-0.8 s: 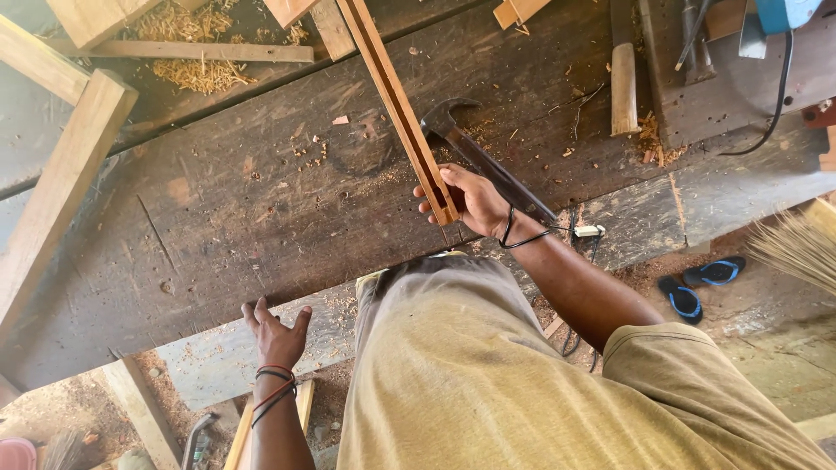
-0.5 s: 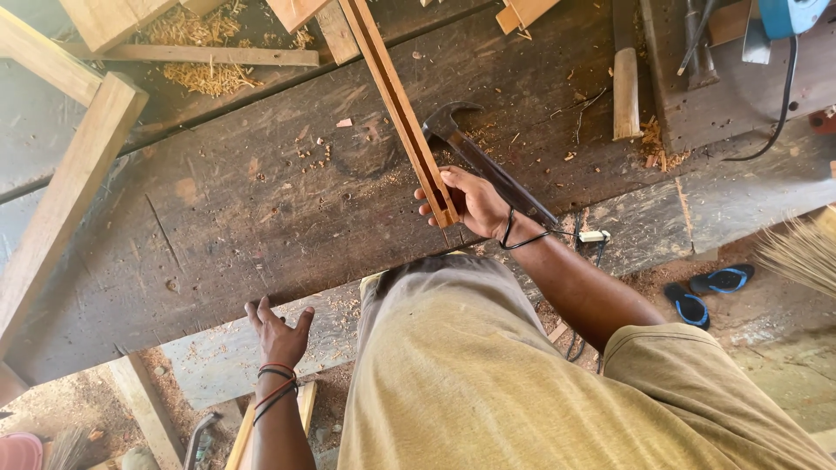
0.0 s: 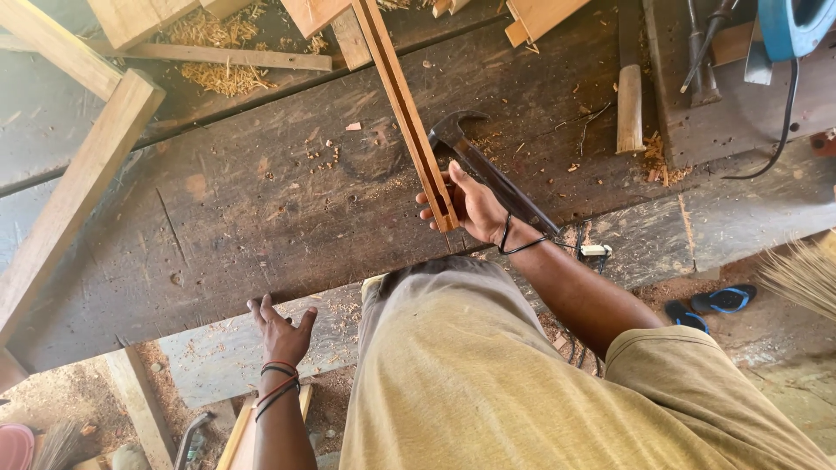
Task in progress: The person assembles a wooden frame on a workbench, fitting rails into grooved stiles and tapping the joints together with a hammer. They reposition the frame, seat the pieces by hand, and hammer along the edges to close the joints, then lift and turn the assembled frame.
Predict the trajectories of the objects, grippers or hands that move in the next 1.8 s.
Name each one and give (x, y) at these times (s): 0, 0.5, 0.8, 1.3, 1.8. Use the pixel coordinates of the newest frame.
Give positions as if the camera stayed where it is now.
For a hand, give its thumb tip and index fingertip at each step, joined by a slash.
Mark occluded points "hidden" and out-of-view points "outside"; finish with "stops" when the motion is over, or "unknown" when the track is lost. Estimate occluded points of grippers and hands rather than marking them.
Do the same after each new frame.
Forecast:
long grooved wooden stile: (404, 112) (404, 101) (383, 71) (386, 32) (438, 29)
left hand: (314, 310)/(262, 296) (313, 307)/(268, 295) (266, 282)/(227, 270) (173, 163)/(117, 110) (189, 161)/(156, 104)
right hand: (457, 163)/(424, 180) (425, 199)/(434, 182) (428, 200)/(450, 172) (449, 197)/(471, 186) (480, 203)/(508, 195)

